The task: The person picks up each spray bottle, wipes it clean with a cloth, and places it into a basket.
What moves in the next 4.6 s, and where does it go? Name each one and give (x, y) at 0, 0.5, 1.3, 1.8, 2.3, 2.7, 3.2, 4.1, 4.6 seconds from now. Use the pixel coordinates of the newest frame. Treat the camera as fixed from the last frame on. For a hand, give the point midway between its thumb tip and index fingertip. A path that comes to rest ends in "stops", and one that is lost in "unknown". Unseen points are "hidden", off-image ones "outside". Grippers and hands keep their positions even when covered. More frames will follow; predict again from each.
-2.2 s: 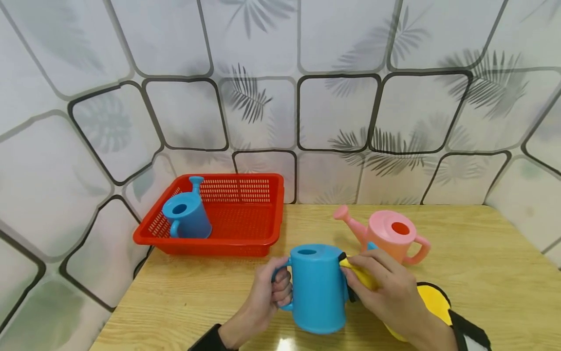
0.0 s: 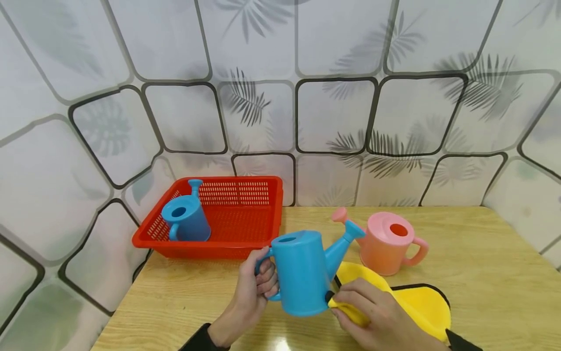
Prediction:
blue watering can: (302, 273) (309, 281) (311, 287) (311, 288) (311, 287) (312, 285) (316, 268) (316, 264) (315, 262)
yellow cloth with black trim: (408, 303) (413, 302) (426, 306) (397, 322) (397, 330) (423, 305) (431, 310) (415, 306) (404, 305)
left hand: (265, 260) (272, 267) (274, 269) (273, 270) (274, 270) (277, 273) (281, 270) (283, 269) (281, 265)
right hand: (334, 309) (338, 296) (353, 272) (362, 265) (356, 270) (348, 280) (359, 279) (337, 300) (328, 311)

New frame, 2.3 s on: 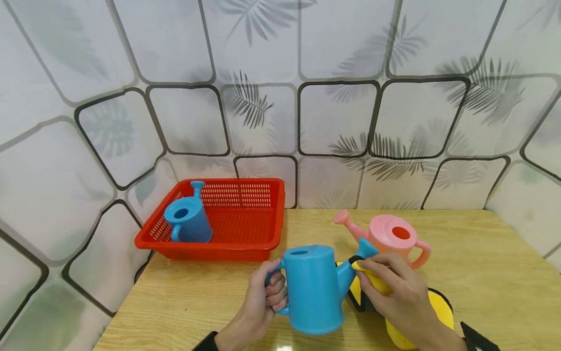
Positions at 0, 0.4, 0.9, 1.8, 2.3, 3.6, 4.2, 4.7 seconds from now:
blue watering can: (313, 290) (314, 287) (318, 270) (318, 266) (317, 264) (315, 264) (313, 262) (312, 260)
yellow cloth with black trim: (400, 333) (426, 308) (434, 313) (417, 309) (407, 308) (430, 312) (427, 310) (414, 308)
right hand: (358, 272) (350, 282) (361, 281) (339, 303) (330, 314) (354, 291) (353, 287) (338, 297)

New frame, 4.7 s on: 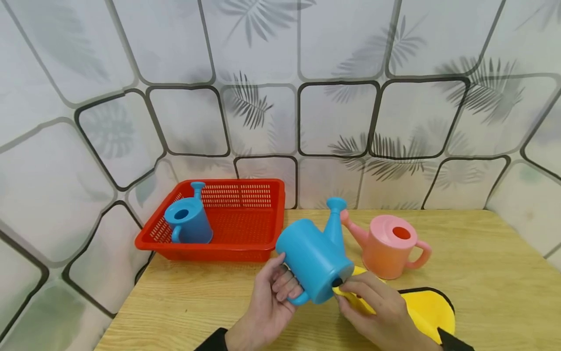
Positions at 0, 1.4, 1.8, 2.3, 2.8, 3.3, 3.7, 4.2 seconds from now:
yellow cloth with black trim: (415, 308) (411, 307) (428, 310) (432, 312) (424, 309) (411, 307) (403, 307) (406, 308)
right hand: (339, 297) (337, 306) (353, 291) (359, 287) (353, 292) (341, 304) (329, 317) (335, 313)

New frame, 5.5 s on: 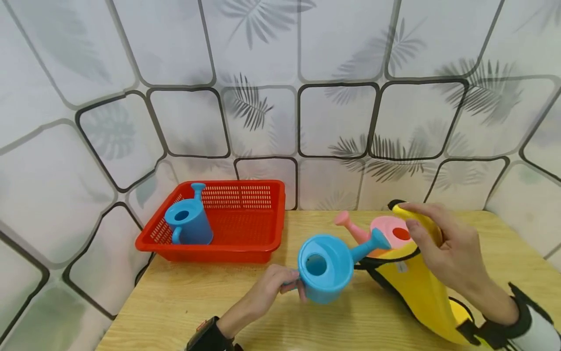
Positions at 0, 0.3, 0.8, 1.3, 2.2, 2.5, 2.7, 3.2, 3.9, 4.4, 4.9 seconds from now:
blue watering can: (325, 269) (330, 274) (330, 285) (326, 280) (327, 282) (331, 287) (332, 288) (331, 287) (323, 269) (323, 272) (326, 282)
yellow cloth with black trim: (421, 285) (382, 270) (402, 261) (405, 269) (409, 272) (418, 326) (412, 322) (409, 319) (424, 285) (422, 285) (417, 282)
left hand: (299, 285) (303, 291) (306, 293) (304, 293) (303, 295) (305, 298) (306, 299) (306, 298) (298, 286) (300, 288) (299, 294)
right hand: (402, 216) (362, 228) (322, 269) (326, 294) (334, 306) (340, 285) (337, 274) (335, 267) (337, 293) (338, 295) (343, 285)

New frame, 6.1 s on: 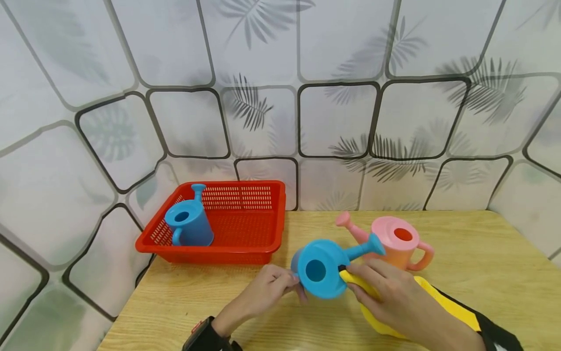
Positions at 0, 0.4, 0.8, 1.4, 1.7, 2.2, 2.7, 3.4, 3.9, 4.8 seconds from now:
blue watering can: (322, 269) (319, 266) (316, 270) (344, 300) (341, 299) (333, 282) (329, 282) (340, 302) (341, 300) (335, 293)
yellow cloth with black trim: (430, 293) (424, 291) (434, 285) (405, 303) (397, 304) (408, 275) (407, 274) (411, 317) (409, 309) (421, 328)
left hand: (300, 288) (299, 287) (297, 298) (319, 325) (315, 322) (311, 315) (307, 316) (318, 327) (320, 328) (311, 323)
right hand: (346, 283) (351, 288) (404, 221) (333, 259) (324, 272) (330, 316) (328, 315) (330, 283) (335, 253) (336, 280)

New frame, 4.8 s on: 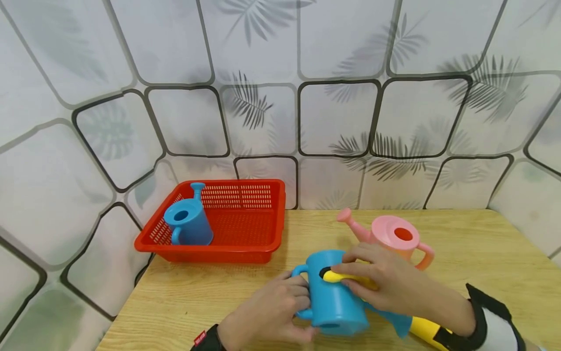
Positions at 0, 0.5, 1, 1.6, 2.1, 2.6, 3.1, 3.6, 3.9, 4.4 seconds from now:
blue watering can: (335, 292) (326, 284) (326, 287) (336, 302) (334, 298) (333, 299) (328, 293) (325, 291) (325, 291) (330, 294)
yellow cloth with black trim: (422, 329) (414, 279) (415, 281) (408, 317) (409, 316) (408, 319) (419, 283) (413, 284) (413, 282) (421, 281)
right hand: (337, 280) (341, 312) (344, 307) (349, 272) (353, 261) (350, 274) (349, 301) (353, 319) (354, 319) (356, 301)

